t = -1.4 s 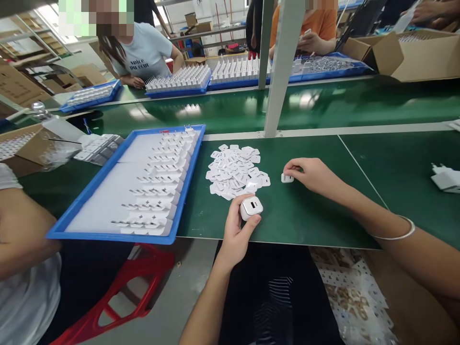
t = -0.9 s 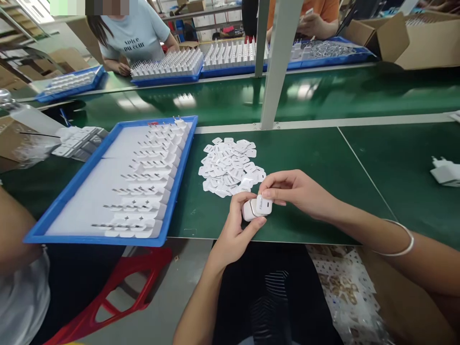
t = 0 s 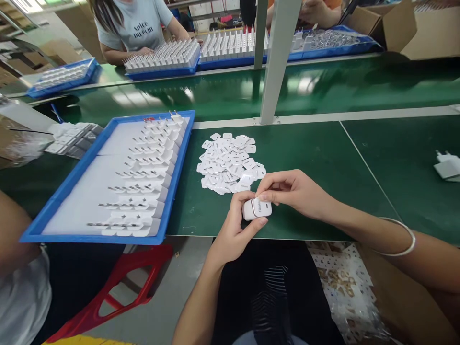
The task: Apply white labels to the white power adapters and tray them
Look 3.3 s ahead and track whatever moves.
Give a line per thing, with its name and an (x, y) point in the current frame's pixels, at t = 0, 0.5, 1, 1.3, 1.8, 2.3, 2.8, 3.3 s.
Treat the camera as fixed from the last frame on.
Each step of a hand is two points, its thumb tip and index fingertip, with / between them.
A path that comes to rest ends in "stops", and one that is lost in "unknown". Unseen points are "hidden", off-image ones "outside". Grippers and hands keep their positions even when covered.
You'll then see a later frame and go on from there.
white power adapter: (252, 209) (252, 209) (253, 210) (253, 209) (253, 209) (251, 220) (242, 223) (242, 226)
white label: (262, 207) (263, 207) (263, 207) (262, 207) (259, 207) (253, 220) (243, 223) (243, 226)
left hand: (262, 218)/(257, 199) (263, 218)/(257, 200) (262, 218)/(257, 200) (261, 218)/(256, 200) (260, 218)/(255, 199) (267, 233)/(262, 212) (260, 233)/(252, 219) (239, 211)/(251, 224)
right hand: (255, 199)/(258, 200) (254, 199)/(258, 200) (254, 198)/(257, 200) (256, 199)/(258, 202) (257, 195)/(256, 202) (261, 180)/(259, 191) (256, 186)/(255, 196) (254, 183)/(254, 194)

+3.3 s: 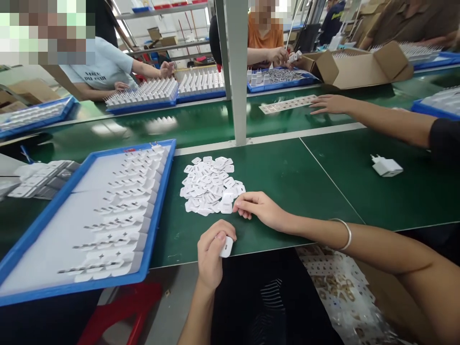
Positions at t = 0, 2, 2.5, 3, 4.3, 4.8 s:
white power adapter: (387, 167) (387, 167) (387, 167) (371, 163) (252, 229) (250, 232)
right hand: (233, 203)/(235, 213) (227, 207)/(229, 215) (269, 164)/(270, 157) (358, 161)/(360, 154) unknown

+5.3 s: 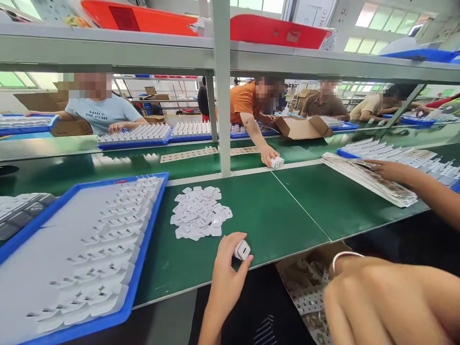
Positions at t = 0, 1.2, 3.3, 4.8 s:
white power adapter: (242, 250) (228, 252) (234, 242) (234, 242)
left hand: (248, 254)/(246, 238) (236, 248)/(236, 237) (180, 240)/(175, 227) unknown
right hand: outside/(348, 307) (260, 204)/(262, 188) (197, 251)/(175, 220) (433, 287)/(343, 252)

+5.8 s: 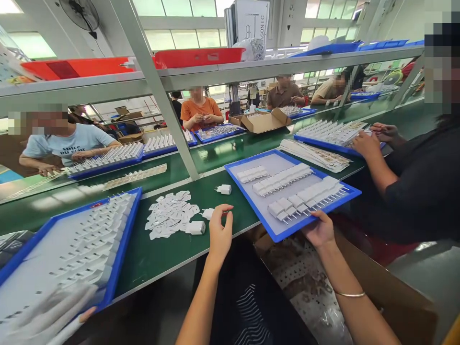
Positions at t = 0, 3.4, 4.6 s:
blue tray of adapters: (291, 189) (263, 182) (241, 180)
left hand: (230, 212)/(234, 208) (266, 234)/(271, 219) (221, 242)/(224, 225)
right hand: (310, 212)/(306, 199) (254, 154)/(255, 153) (260, 188)/(274, 179)

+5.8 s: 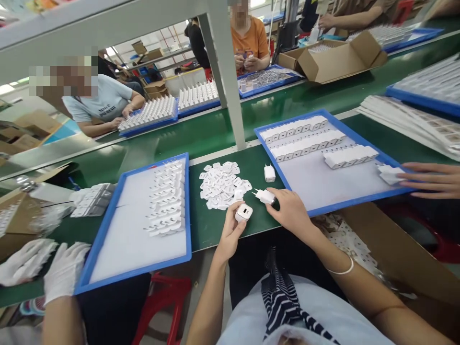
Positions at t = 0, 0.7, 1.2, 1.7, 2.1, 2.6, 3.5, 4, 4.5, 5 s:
white power adapter: (244, 213) (221, 236) (209, 235) (243, 221) (244, 222) (251, 231) (253, 239) (255, 240) (254, 240) (252, 237)
white power adapter: (265, 196) (229, 225) (217, 222) (254, 214) (254, 211) (259, 214) (262, 220) (265, 221) (263, 221) (261, 221)
white label: hidden hidden (246, 187) (250, 197) (263, 179) (268, 213) (264, 219) (266, 220) (263, 220) (261, 220)
white label: hidden hidden hidden (244, 203) (246, 203) (251, 204) (253, 208) stops
left hand: (246, 219)/(244, 203) (235, 231)/(228, 219) (225, 227)/(220, 216) (258, 223)/(255, 208) (260, 219)/(255, 205) (261, 221)/(256, 206) (264, 229)/(260, 210) (265, 229)/(262, 211) stops
right hand: (267, 202)/(265, 192) (238, 201)/(233, 203) (245, 189)/(248, 189) (247, 198)/(252, 202) (262, 179)/(260, 184) (270, 208)/(275, 211) (263, 219)/(274, 221) (263, 219)/(280, 223) (260, 217)/(278, 224) (260, 214)/(277, 222)

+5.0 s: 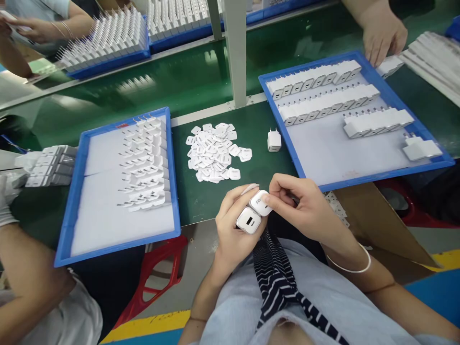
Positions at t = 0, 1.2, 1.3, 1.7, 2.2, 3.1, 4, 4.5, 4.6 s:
white power adapter: (249, 220) (242, 221) (243, 221) (246, 220) (246, 223) (252, 219) (256, 214) stops
white power adapter: (261, 203) (258, 204) (260, 205) (261, 203) (266, 210) (269, 207) (265, 196) stops
white label: (262, 203) (259, 204) (260, 205) (262, 203) (266, 210) (270, 206) (267, 195) stops
white label: (252, 187) (251, 188) (252, 187) (252, 189) (256, 191) (261, 190) (258, 213) stops
left hand: (267, 209)/(262, 191) (272, 213)/(261, 192) (272, 213)/(264, 192) (270, 212)/(262, 193) (277, 222)/(270, 198) (274, 217)/(271, 197) (268, 207)/(267, 189) stops
right hand: (261, 197)/(283, 207) (266, 204)/(275, 205) (266, 205)/(276, 206) (256, 212)/(277, 206) (261, 189)/(267, 187) (270, 189)/(271, 195) (262, 208)/(279, 223) stops

